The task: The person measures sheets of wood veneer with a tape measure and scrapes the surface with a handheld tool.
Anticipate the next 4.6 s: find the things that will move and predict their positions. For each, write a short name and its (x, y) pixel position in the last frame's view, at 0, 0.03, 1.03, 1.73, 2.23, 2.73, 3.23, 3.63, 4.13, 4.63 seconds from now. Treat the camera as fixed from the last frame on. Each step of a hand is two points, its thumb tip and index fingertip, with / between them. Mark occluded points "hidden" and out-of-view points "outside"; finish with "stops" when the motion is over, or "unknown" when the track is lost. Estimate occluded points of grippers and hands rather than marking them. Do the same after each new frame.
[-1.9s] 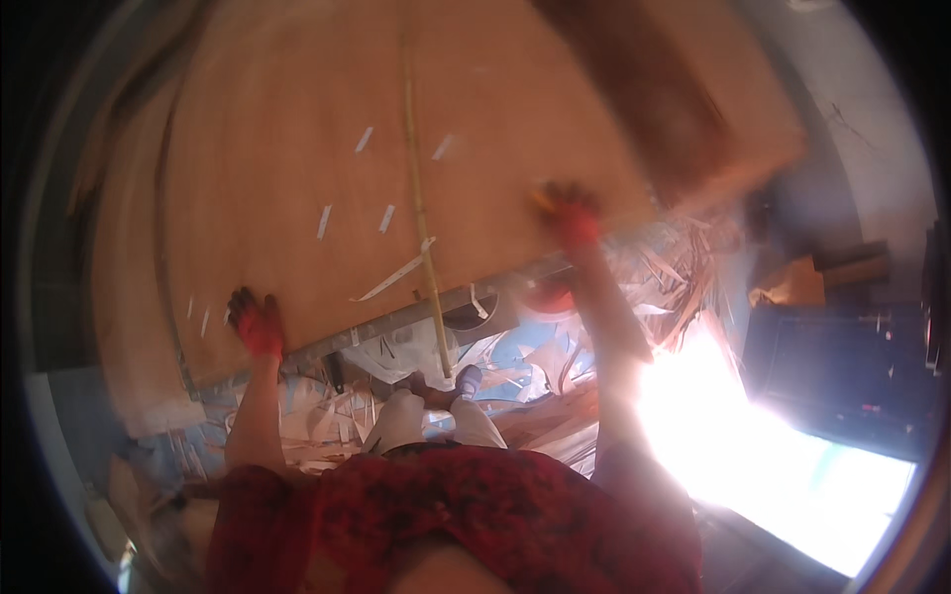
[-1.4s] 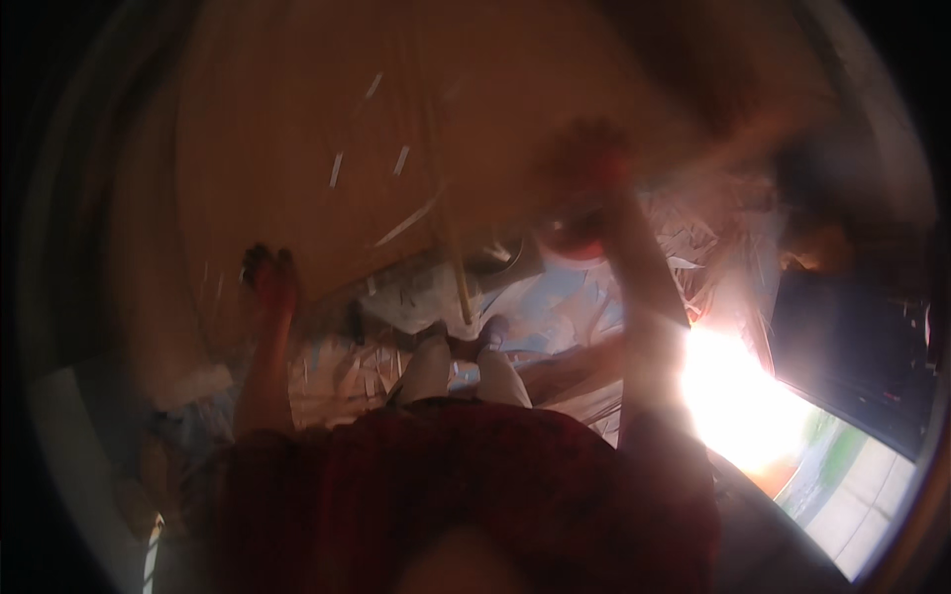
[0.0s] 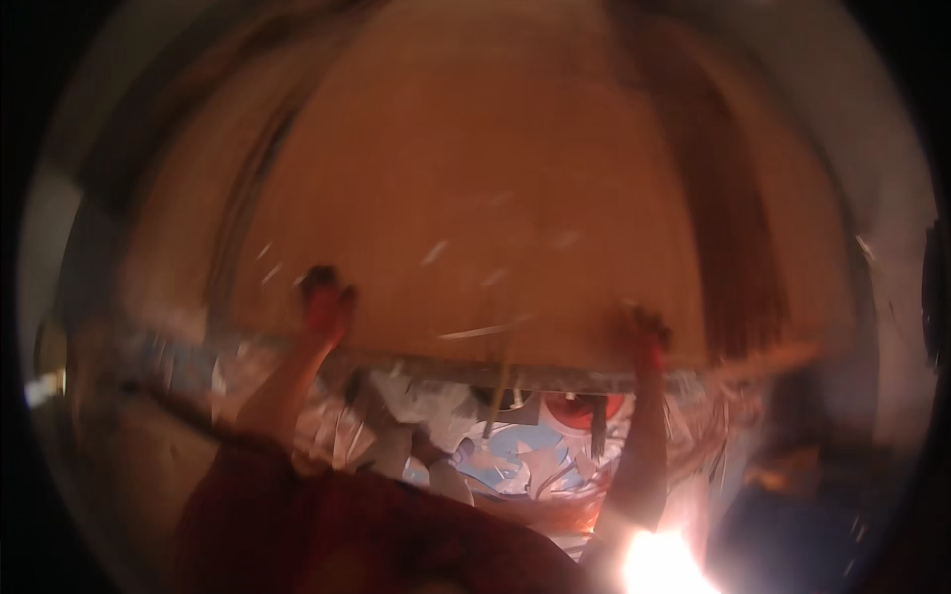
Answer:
green and yellow utility knife: (630, 312) (632, 327) (533, 362) (479, 499) (488, 572) (439, 581) (320, 500) (253, 522) (287, 587) (247, 590)
long veneer strip with a dark knot: hidden hidden hidden hidden hidden (392, 553) (392, 553) (392, 553) (418, 548) (396, 572)
left hand: (354, 290)/(335, 274) (351, 290)/(331, 272) (295, 306)/(275, 283) (298, 272)/(294, 258) (474, 328)/(485, 303) (611, 470)/(631, 449) (571, 545)/(574, 546) (517, 534)/(517, 532) (299, 517)/(308, 507) (213, 513)/(223, 512)
right hand: (625, 331)/(640, 309) (620, 334)/(635, 311) (519, 379)/(545, 350) (492, 508)/(499, 486) (478, 567)/(482, 561) (445, 578)/(437, 573) (325, 504)/(327, 501) (266, 529)/(265, 530) (305, 584)/(312, 585) (228, 470)/(231, 461)

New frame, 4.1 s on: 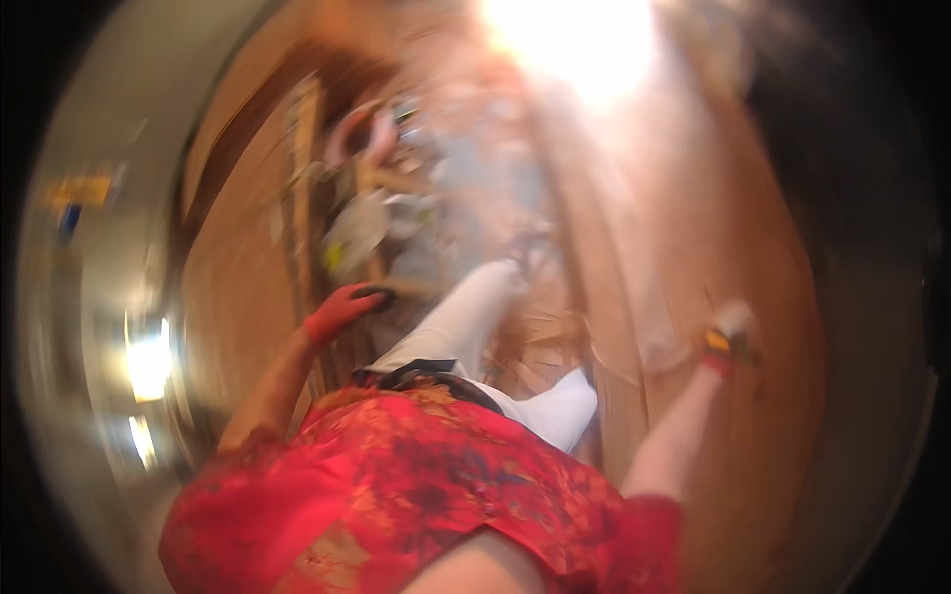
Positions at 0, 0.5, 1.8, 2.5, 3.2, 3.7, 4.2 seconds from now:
green and yellow utility knife: (731, 347) (700, 406) (509, 592) (583, 508) (433, 497) (246, 383) (278, 392)
long veneer strip with a dark knot: (646, 208) (647, 210) (573, 352) (389, 371) (380, 454) (319, 354) (302, 343)
left hand: (384, 297)/(395, 295) (491, 443)/(510, 432) (279, 527)/(288, 520) (173, 479)/(172, 469) (253, 528)/(253, 519) (215, 441)/(209, 438) (204, 415)/(200, 416)
right hand: (715, 321)/(709, 310) (519, 441)/(518, 439) (502, 587)/(510, 573) (562, 505)/(580, 481) (427, 495)/(431, 487) (243, 383)/(248, 378) (279, 396)/(269, 389)

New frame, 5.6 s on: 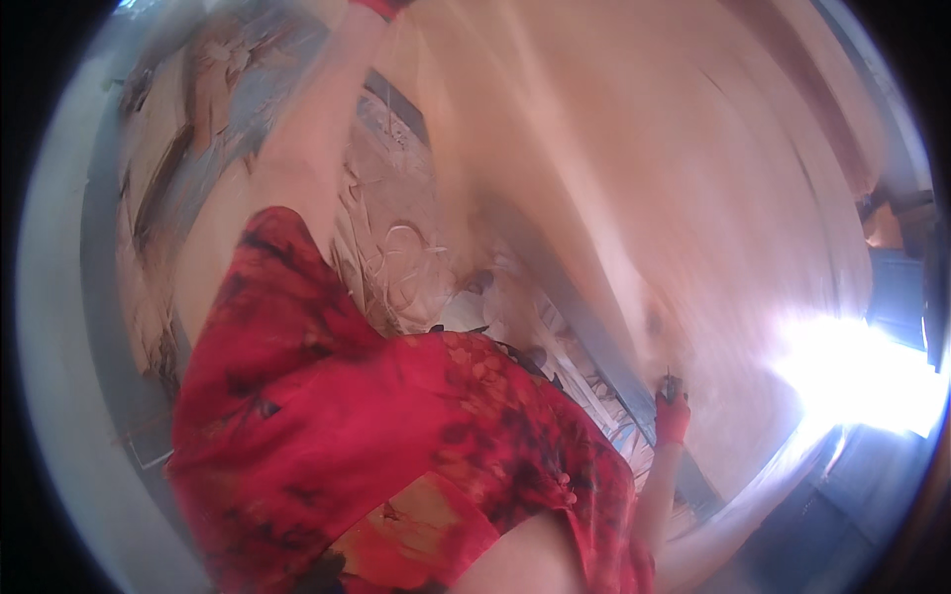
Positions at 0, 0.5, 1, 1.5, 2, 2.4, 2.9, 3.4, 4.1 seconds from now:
green and yellow utility knife: (669, 388) (673, 400) (679, 401) (556, 250) (536, 250) (535, 241) (587, 377) hidden hidden
long veneer strip with a dark knot: (587, 260) (585, 223) (578, 269) (550, 218) (552, 225) (557, 214) (597, 275) (602, 290) (603, 282)
thin veneer sliver: hidden hidden (399, 118) (399, 118) (390, 166) (296, 132) hidden hidden hidden
left hand: outside outside/(426, 8) (340, 67)/(344, 71) (453, 159)/(472, 123) (442, 183)/(444, 178) (291, 141)/(276, 145) (380, 173)/(380, 150) (428, 167)/(427, 142) (571, 280)/(581, 239)
right hand: (658, 395)/(671, 379) (661, 400)/(683, 389) (661, 412)/(676, 399) (558, 257)/(566, 221) (539, 264)/(540, 229) (533, 256)/(535, 221) (576, 376)/(593, 367) (666, 421)/(688, 411) (656, 419)/(678, 409)

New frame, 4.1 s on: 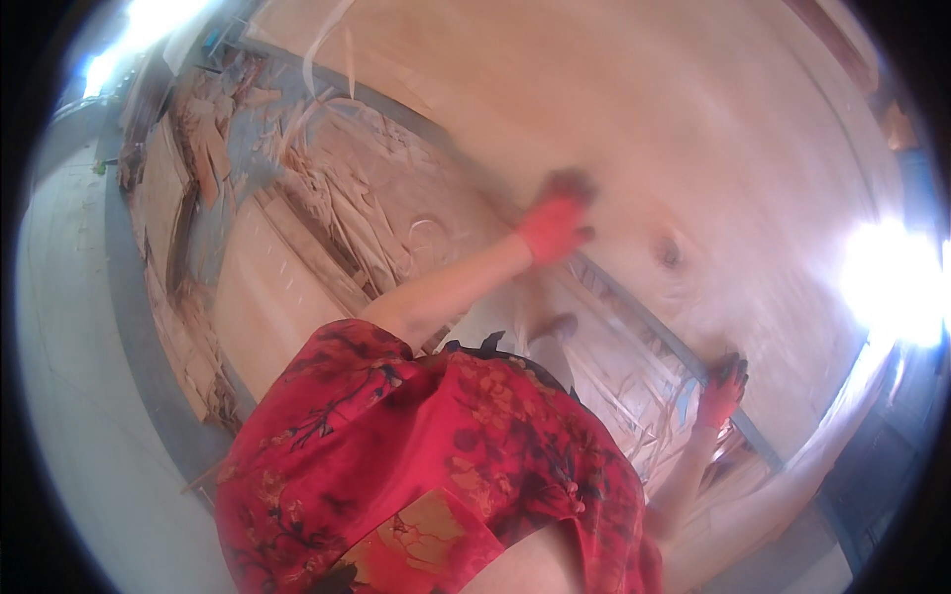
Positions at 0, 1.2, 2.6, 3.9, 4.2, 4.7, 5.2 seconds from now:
green and yellow utility knife: hidden hidden hidden hidden hidden (723, 371) (724, 349)
long veneer strip with a dark knot: (632, 230) (636, 251) (628, 244) (604, 212) (600, 218) stops
left hand: (593, 233)/(593, 187) (492, 158)/(511, 132) (499, 156)/(493, 119) (519, 150)/(513, 115) (503, 150)/(491, 114) (503, 148)/(488, 111) (494, 141)/(482, 105)
right hand: (715, 370)/(737, 355) (727, 369)/(751, 366) (697, 355)/(724, 349) (715, 364)/(738, 352) (715, 364)/(740, 354) (716, 374)/(740, 363) (696, 355)/(719, 338)

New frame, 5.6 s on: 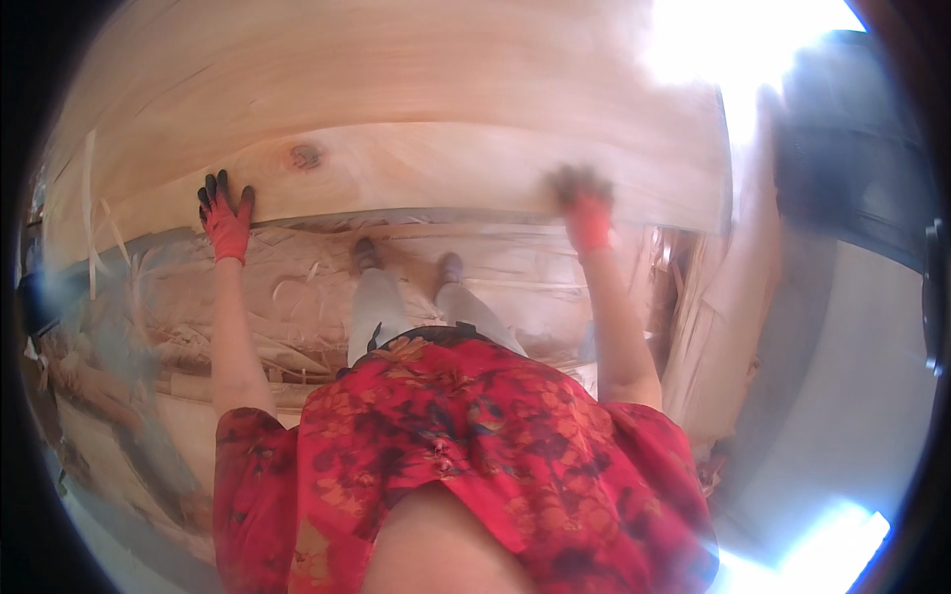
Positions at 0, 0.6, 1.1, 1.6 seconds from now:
green and yellow utility knife: (550, 154) (509, 122) (201, 178) (210, 183)
long veneer strip with a dark knot: (386, 168) (357, 168) (278, 193) (269, 200)
left hand: (248, 190)/(221, 171) (254, 187)/(221, 177) (240, 196)/(218, 183) (227, 210)/(200, 201)
right hand: (556, 199)/(561, 169) (505, 150)/(503, 115) (211, 181)/(198, 166) (209, 200)/(210, 173)

